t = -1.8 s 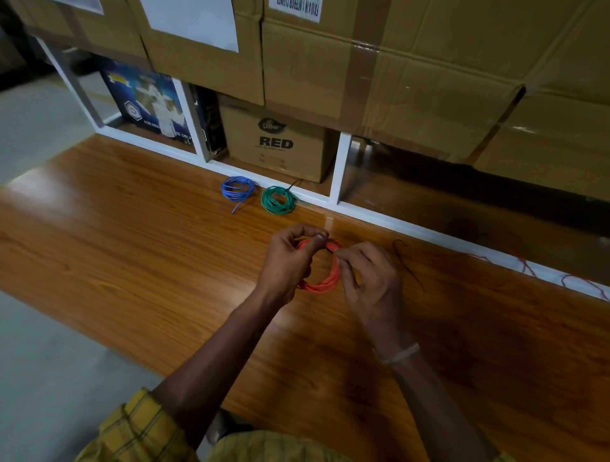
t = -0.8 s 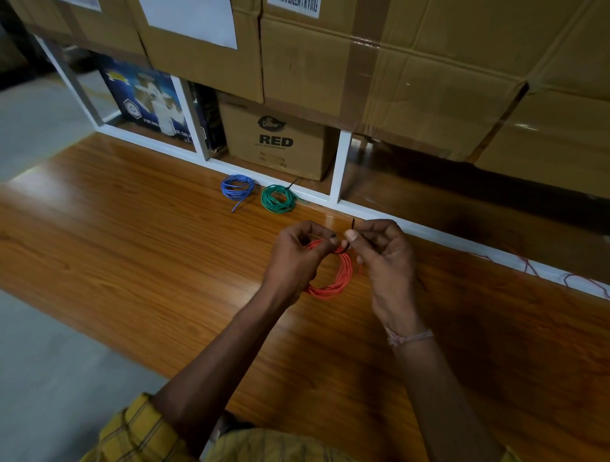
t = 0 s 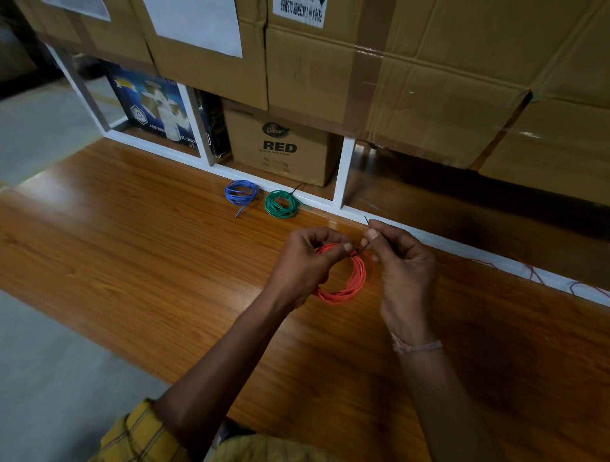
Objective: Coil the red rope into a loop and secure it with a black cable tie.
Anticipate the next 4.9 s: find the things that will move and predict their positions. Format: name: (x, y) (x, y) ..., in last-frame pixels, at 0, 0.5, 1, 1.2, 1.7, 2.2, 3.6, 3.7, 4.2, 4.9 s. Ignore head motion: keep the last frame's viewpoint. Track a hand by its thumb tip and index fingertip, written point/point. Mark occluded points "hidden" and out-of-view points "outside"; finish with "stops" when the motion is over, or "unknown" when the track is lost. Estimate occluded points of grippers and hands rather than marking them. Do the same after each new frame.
coiled red rope: (341, 274) (340, 267) (343, 270) (343, 271) (342, 272) (343, 273) (332, 279) (332, 283) (329, 290) (327, 291)
black cable tie: (365, 240) (352, 235) (352, 238) (352, 239) (350, 240) (352, 241) (351, 257) (352, 261) (350, 266) (348, 248)
left hand: (348, 244)/(351, 245) (336, 231)/(343, 239) (340, 234)/(347, 242) (339, 235)/(347, 241) (343, 238)/(344, 235) (344, 238)/(346, 235) (342, 252)/(346, 250) (343, 256)/(347, 255) (342, 261)/(346, 263) (336, 263)/(336, 264)
right hand: (370, 235)/(373, 224) (361, 242)/(362, 231) (361, 243)/(360, 233) (361, 244)/(360, 234) (363, 247)/(363, 236) (365, 247)/(365, 239) (366, 253)/(369, 243) (370, 246)/(367, 236) (353, 254)/(355, 252) (359, 238)/(356, 235)

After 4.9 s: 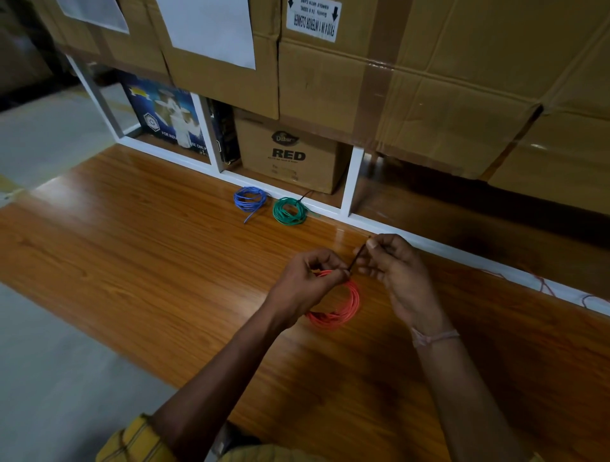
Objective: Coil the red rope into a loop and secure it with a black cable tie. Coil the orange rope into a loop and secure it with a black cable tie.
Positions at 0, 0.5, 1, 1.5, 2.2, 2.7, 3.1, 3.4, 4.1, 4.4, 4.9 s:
coiled red rope: (335, 299) (326, 291) (323, 249) (332, 233) (329, 238) stops
black cable tie: (356, 257) (344, 248) (324, 220) (337, 214) (332, 218) stops
orange rope: (543, 304) (543, 304) (543, 304) (543, 304) (543, 304) (576, 365) (567, 365) (555, 367) (543, 359) (516, 364) (437, 350)
left hand: (345, 272)/(345, 273) (329, 264)/(327, 268) (318, 226)/(320, 229) (304, 233)/(309, 222) (377, 305)/(383, 303) (490, 407)/(482, 386) (483, 401)/(477, 394) (458, 349)/(457, 362) (391, 330)/(401, 344) (404, 355)/(402, 364) (367, 369)/(344, 328)
right hand: (367, 247)/(365, 245) (342, 242)/(343, 246) (323, 249)/(326, 243) (334, 232)/(347, 229) (410, 296)/(418, 283) (528, 412)/(515, 384) (534, 389)/(536, 398) (510, 395)/(510, 412) (523, 376)/(506, 385) (475, 380)/(455, 399) (416, 449)/outside

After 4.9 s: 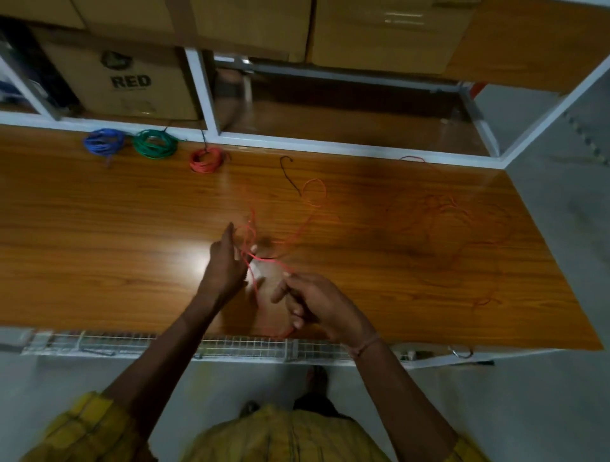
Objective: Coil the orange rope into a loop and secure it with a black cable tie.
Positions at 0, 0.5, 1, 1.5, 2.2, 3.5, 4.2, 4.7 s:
orange rope: (319, 224) (292, 233) (322, 231) (350, 232) (409, 239) (354, 235) (335, 245) (313, 234)
left hand: (253, 246)/(229, 224) (221, 253)/(221, 248) (253, 239)/(257, 249) (246, 232)/(239, 250) (321, 290)/(312, 275) (338, 181)/(360, 157) (293, 213)/(314, 219) (255, 173)/(266, 171)
right hand: (286, 274)/(276, 298) (274, 288)/(286, 301) (299, 328)/(321, 338) (330, 310)/(321, 288) (478, 308)/(501, 302) (331, 246)/(331, 244) (322, 175)/(326, 180) (290, 222)/(281, 232)

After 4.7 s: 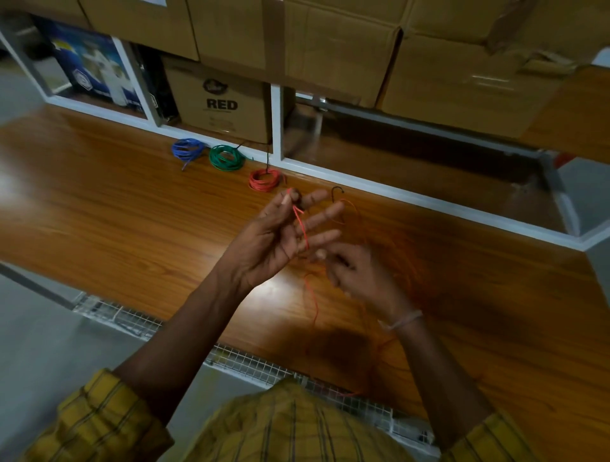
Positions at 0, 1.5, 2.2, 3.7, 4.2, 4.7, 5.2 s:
orange rope: (343, 271) (321, 278) (360, 293) (299, 244) (291, 233) (305, 253) (290, 227)
left hand: (299, 201)/(310, 201) (274, 156)/(295, 157) (327, 243)/(323, 255) (280, 165)/(313, 163) (288, 170)/(292, 152) (298, 219)/(306, 238) (257, 144)/(280, 129)
right hand: (323, 253)/(311, 261) (308, 250)/(314, 264) (384, 243)/(386, 239) (308, 230)/(301, 235) (301, 260)/(283, 236) (342, 216)/(330, 203) (316, 229)/(323, 241)

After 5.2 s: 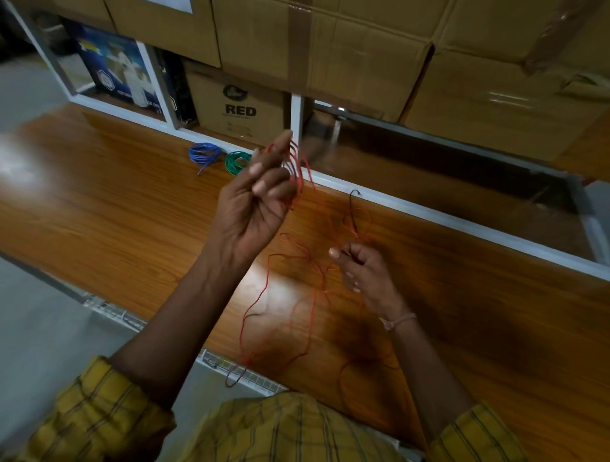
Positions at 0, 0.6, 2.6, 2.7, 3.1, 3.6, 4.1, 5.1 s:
orange rope: (305, 248) (300, 241) (318, 251) (317, 245) (307, 233) (307, 238) (289, 235) (311, 221)
left hand: (277, 162)/(302, 147) (284, 161)/(308, 163) (303, 213)/(316, 231) (297, 199)/(311, 216) (283, 176)/(292, 185) (281, 189)/(287, 206) (248, 177)/(249, 199) (288, 162)/(303, 177)
right hand: (332, 249)/(338, 261) (308, 288)/(297, 291) unknown

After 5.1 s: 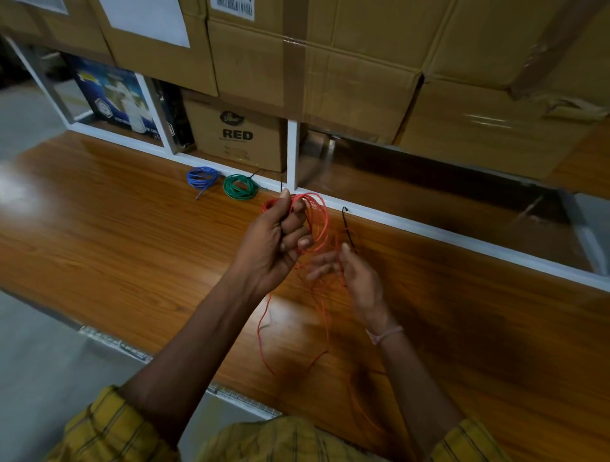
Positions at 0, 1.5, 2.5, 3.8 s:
orange rope: (313, 248) (306, 269) (295, 246) (299, 254)
left hand: (289, 192)/(304, 207) (286, 243)/(283, 257) (282, 191)/(297, 183) (284, 208)/(300, 205)
right hand: (344, 247)/(315, 265) (348, 241)/(346, 254) (306, 287)/(315, 296) (304, 284)/(308, 301)

